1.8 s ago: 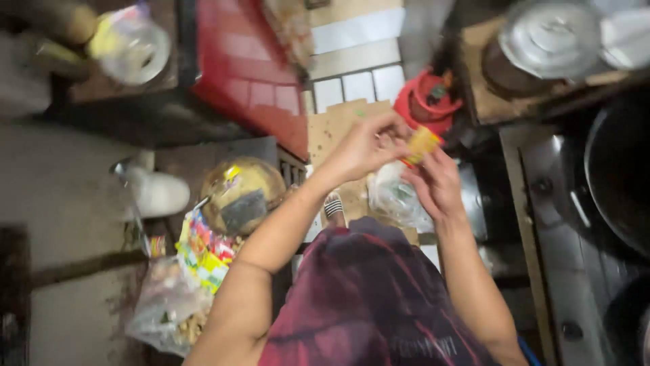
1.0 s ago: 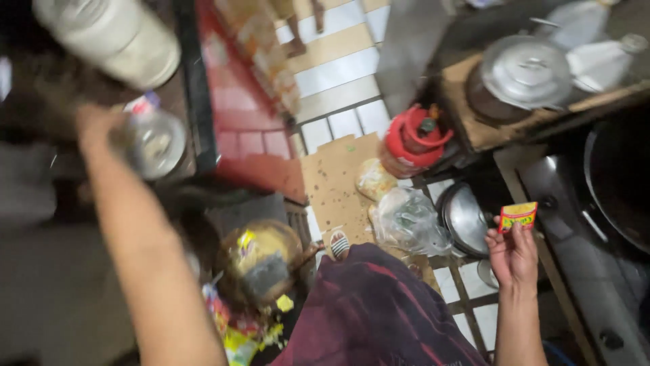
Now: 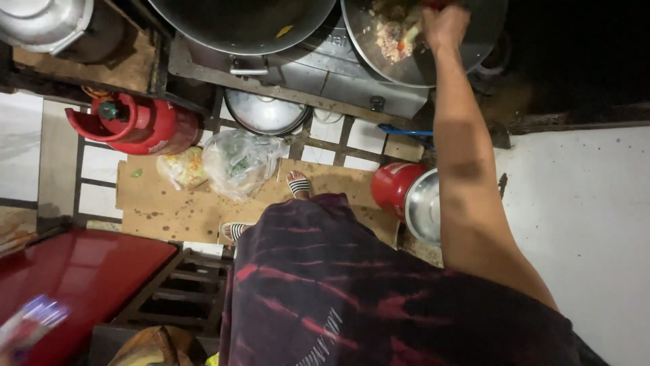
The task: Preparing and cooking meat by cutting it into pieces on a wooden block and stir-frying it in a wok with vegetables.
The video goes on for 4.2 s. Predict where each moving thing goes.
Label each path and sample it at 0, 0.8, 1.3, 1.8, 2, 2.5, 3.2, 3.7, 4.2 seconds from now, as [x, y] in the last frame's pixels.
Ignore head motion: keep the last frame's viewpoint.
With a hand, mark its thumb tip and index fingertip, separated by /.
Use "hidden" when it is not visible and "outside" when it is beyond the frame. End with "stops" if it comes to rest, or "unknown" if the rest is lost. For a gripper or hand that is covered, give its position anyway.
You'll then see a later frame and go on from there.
red and yellow seasoning sachet: [435, 5] [417, 9] [411, 26] [337, 123] [337, 126] [451, 16] [410, 5] [286, 60] [157, 297]
white and blue seasoning sachet: [36, 320] [232, 191] [269, 160] [337, 116] [344, 121] [430, 10] [395, 19] [265, 89] [148, 348]
left hand: [56, 304]/[45, 309] [209, 207]/[210, 209] [243, 173]/[242, 175] [305, 121]/[299, 120] [320, 122]/[317, 121] [257, 161]/[253, 161] [218, 259]/[216, 261] [194, 255]/[188, 251] [167, 295]/[155, 298]
right hand: [425, 7]/[434, 18] [411, 12]/[417, 20] [414, 7]/[425, 19] [338, 111]/[333, 105] [332, 120]/[324, 123] [429, 12]/[432, 21] outside/[431, 15] [285, 87]/[284, 67] [163, 314]/[147, 305]

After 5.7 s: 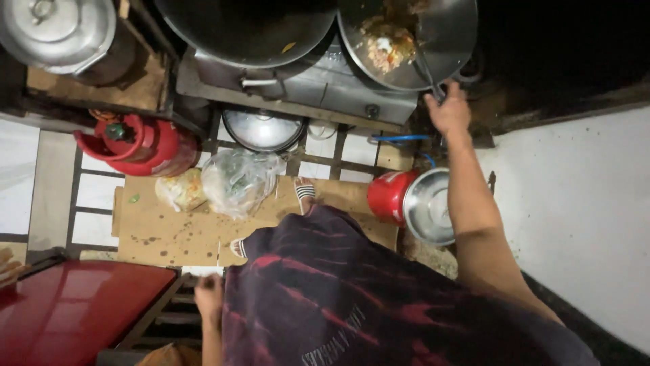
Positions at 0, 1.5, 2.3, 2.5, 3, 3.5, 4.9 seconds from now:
long-handled metal ladle: [421, 63] [405, 46] [429, 68] [421, 60] [410, 59] [431, 58] [431, 44]
left hand: [216, 275]/[217, 278] [236, 277]/[237, 281] [227, 270]/[225, 271] [224, 273]/[224, 274] [232, 279]/[233, 279] [216, 262]/[216, 264] [228, 269]/[227, 271]
right hand: [426, 96]/[444, 82] [420, 62]/[415, 61] [445, 71]/[443, 73] [440, 67]/[438, 61] [420, 73]/[417, 71] [441, 83]/[438, 88] [438, 68]/[447, 67]

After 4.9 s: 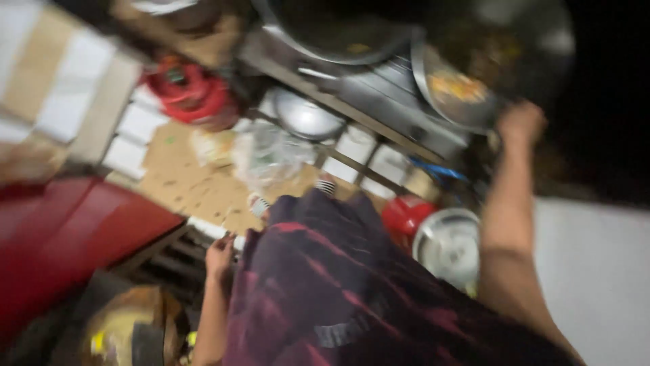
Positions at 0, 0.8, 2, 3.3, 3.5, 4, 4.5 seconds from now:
long-handled metal ladle: [505, 86] [501, 83] [483, 107] [470, 101] [463, 95] [467, 62] [493, 62]
chopped meat and vegetable stir-fry: [469, 73] [467, 61] [444, 66] [437, 31] [437, 31] [437, 31] [460, 41]
left hand: [233, 238]/[232, 239] [231, 236]/[232, 239] [242, 229]/[238, 230] outside outside outside unknown
right hand: [504, 113]/[513, 114] [507, 98]/[505, 95] [503, 123]/[504, 115] [478, 137]/[473, 134] [465, 129]/[458, 129] [454, 92]/[456, 105] [509, 94]/[501, 95]

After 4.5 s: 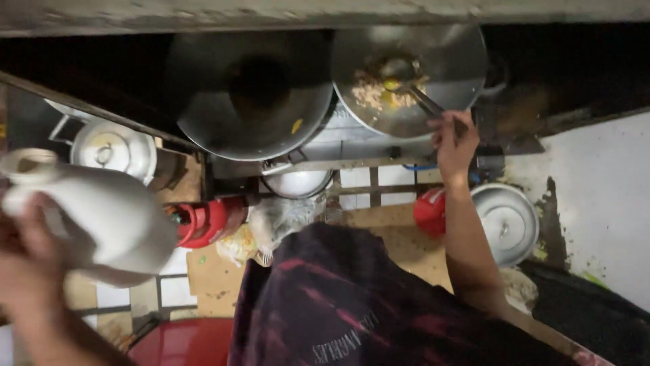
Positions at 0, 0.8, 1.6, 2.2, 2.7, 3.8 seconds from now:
long-handled metal ladle: [421, 99] [470, 114] [481, 122] [480, 120] [475, 121] [468, 121]
white plastic sauce jug: [158, 89] [343, 160] [344, 154] [339, 156] stops
chopped meat and vegetable stir-fry: [386, 85] [426, 74] stops
right hand: [451, 117]/[446, 119] [536, 127]/[516, 125] [544, 131]/[517, 133] [542, 127]/[518, 130] [535, 128]/[514, 129] [521, 135]/[500, 137]

